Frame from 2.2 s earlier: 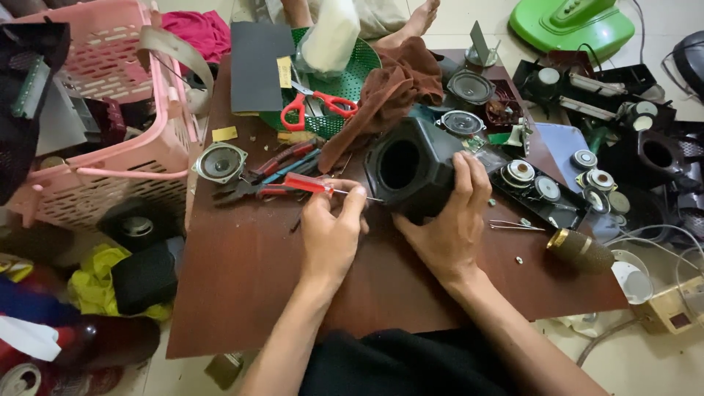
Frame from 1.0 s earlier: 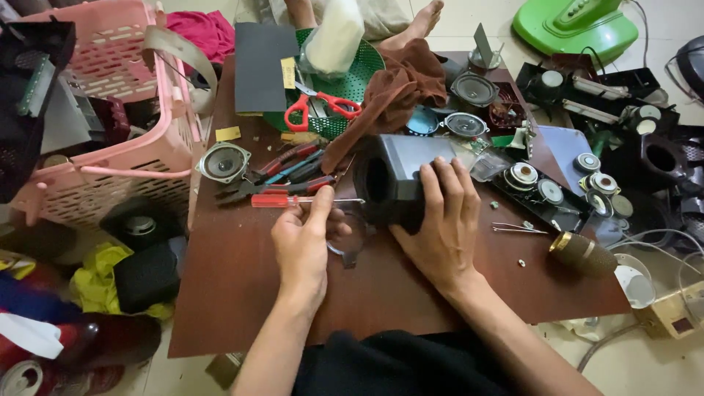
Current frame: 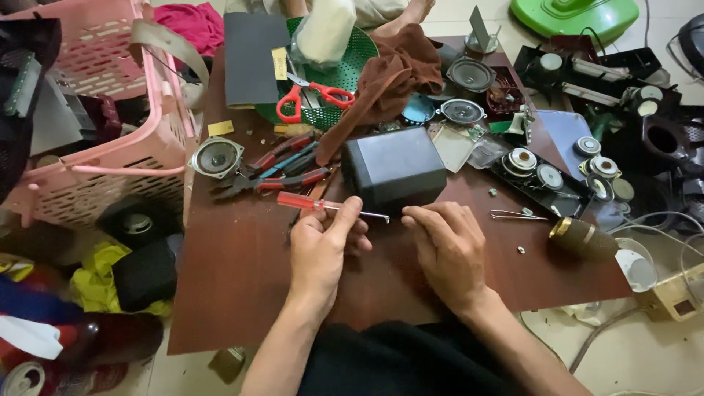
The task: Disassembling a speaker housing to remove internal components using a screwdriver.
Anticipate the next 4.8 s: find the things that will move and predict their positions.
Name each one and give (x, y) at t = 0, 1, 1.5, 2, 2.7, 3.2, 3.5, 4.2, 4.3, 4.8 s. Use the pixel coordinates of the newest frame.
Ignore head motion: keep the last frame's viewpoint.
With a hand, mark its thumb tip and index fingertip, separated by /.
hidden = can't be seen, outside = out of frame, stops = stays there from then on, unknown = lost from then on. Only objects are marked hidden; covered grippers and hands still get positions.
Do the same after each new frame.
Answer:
black speaker housing: (394, 168) (394, 168) (394, 168) (394, 168) (406, 171) (383, 167) (408, 170) (429, 167) (429, 167) (413, 167)
red-handled screwdriver: (323, 206) (320, 209) (318, 209) (289, 202) (304, 213) (324, 190) (350, 195) (352, 188) (351, 193) (339, 210)
left hand: (358, 199)/(357, 219) (347, 208)/(351, 220) (344, 206)/(349, 219) (313, 204)/(320, 201) (319, 205)/(323, 192) (362, 179)/(343, 188) (390, 193)/(373, 192) (360, 207)/(366, 190) (359, 204)/(357, 185) (343, 218)/(349, 193)
right hand: (405, 214)/(406, 209) (562, 182)/(541, 184) (552, 182)/(528, 186) (392, 204)/(452, 156) (396, 193)/(474, 137) (417, 187)/(429, 167) (403, 195)/(464, 173) (446, 186)/(468, 163) (447, 188)/(468, 164) (431, 189)/(466, 158)

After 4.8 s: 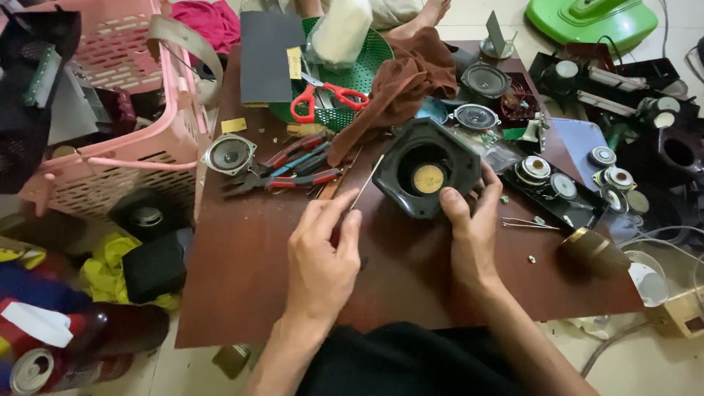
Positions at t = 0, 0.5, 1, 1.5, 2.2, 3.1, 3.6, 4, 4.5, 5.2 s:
black speaker housing: (427, 168) (420, 176) stops
red-handled screwdriver: (352, 208) (338, 214) (337, 224) (331, 216) (331, 226) (317, 210) (314, 200) (321, 201) (320, 200) (316, 205)
left hand: (356, 216)/(362, 191) (337, 226)/(341, 211) (336, 225)/(348, 220) (332, 229)/(334, 220) (336, 225)/(328, 228) (326, 213)/(309, 206) (313, 181)/(305, 212) (323, 195)/(318, 204) (324, 201)/(318, 205) (310, 193)/(307, 217)
right hand: (445, 191)/(480, 161) (427, 212)/(473, 148) (405, 217)/(464, 145) (404, 220)/(467, 147) (403, 222)/(466, 147) (397, 219)/(466, 147) (390, 220)/(463, 150) (395, 219)/(469, 151) (393, 222)/(466, 149) (392, 225)/(465, 151)

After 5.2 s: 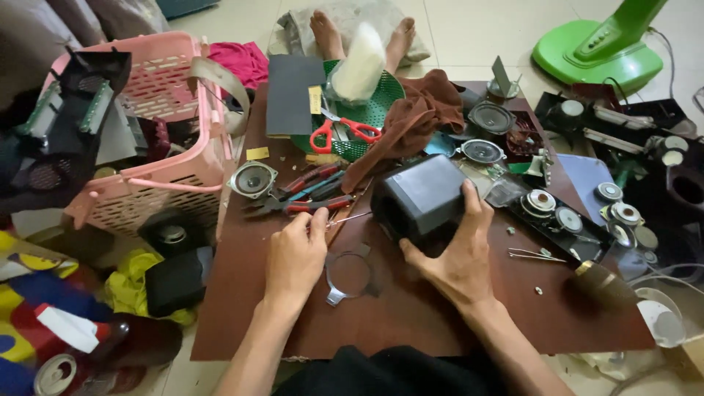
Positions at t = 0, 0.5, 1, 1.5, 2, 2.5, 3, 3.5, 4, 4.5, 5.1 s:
left hand: (323, 213)/(319, 236) (324, 211)/(322, 242) (322, 214)/(320, 249) (316, 217)/(319, 254) (316, 218)/(317, 247) (319, 221)/(321, 253) (324, 220)/(326, 246) (334, 226)/(325, 239) (347, 241)/(324, 230) (344, 236)/(323, 232) (338, 235)/(325, 240)

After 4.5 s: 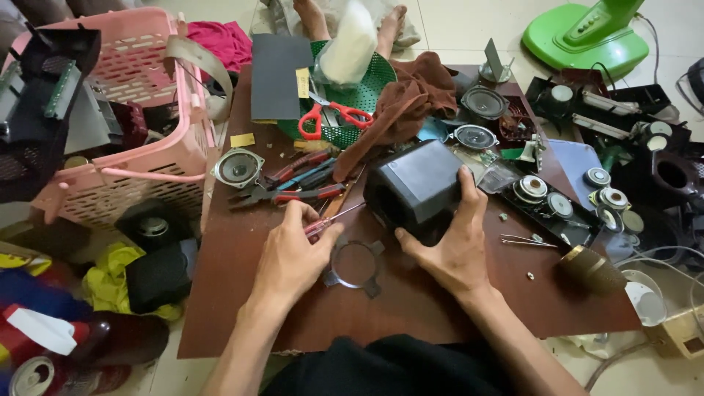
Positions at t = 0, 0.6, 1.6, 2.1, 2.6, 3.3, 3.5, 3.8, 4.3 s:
red-handled screwdriver: (324, 222) (325, 223) (328, 225) (325, 226) (333, 246) (342, 248) (334, 250) (333, 248) (322, 220)
small silver screw: hidden hidden (366, 202) (366, 199) (386, 231) hidden hidden hidden hidden
left hand: (340, 227)/(319, 222) (334, 226)/(320, 231) (324, 213)/(317, 250) (315, 218)/(310, 255) (326, 238)/(322, 270) (337, 237)/(332, 269) (328, 241)/(327, 269) (324, 237)/(326, 265) (320, 228)/(318, 244)
right hand: (395, 233)/(466, 163) (396, 232)/(465, 161) (400, 226)/(475, 159) (400, 229)/(474, 161) (390, 239)/(434, 198) (469, 210)/(470, 204) (529, 211)/(532, 207) (553, 211)/(575, 206) (398, 229)/(483, 180)

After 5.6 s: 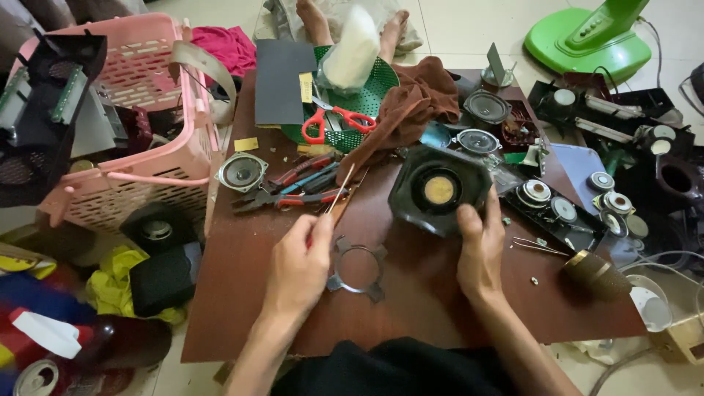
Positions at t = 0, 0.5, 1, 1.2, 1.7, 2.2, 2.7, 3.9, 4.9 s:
black speaker housing: (440, 189) (423, 188) (434, 183) (436, 185) (435, 189) (433, 188) (427, 189) (412, 190) (416, 186)
red-handled screwdriver: (329, 211) (377, 199) (414, 238) (406, 270) (317, 255) (346, 242) (351, 240) (338, 248) (336, 242)
metal ring with four tabs: (357, 270) (357, 270) (357, 270) (345, 256) (254, 242) (243, 234) stops
left hand: (333, 220)/(336, 240) (410, 217)/(382, 235) (428, 256)/(411, 261) (414, 290)/(397, 286) (331, 261)/(318, 262) (348, 251)/(341, 250) (355, 247)/(339, 261) (333, 232)/(347, 247) (342, 250)/(328, 244)
right hand: (458, 202)/(487, 167) (449, 197)/(486, 157) (454, 195)/(471, 165) (452, 202)/(492, 173) (458, 202)/(485, 169) (454, 203)/(486, 166) (441, 212)/(484, 164) (404, 228)/(470, 160) (412, 222)/(476, 155)

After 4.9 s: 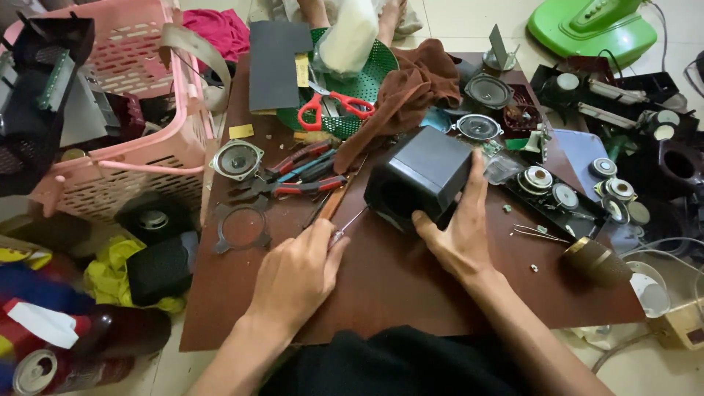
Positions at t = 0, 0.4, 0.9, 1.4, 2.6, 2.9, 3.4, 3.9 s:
red-handled screwdriver: (337, 235) (351, 234) (339, 229) (333, 237) (340, 238) (336, 233) (340, 237) (338, 227)
left hand: (343, 244)/(329, 238) (339, 230)/(358, 252) (341, 237)/(330, 234) (326, 220)/(347, 246) (333, 223)/(348, 253) (338, 244)/(331, 232) (326, 223)/(348, 246) (331, 223)/(319, 241)

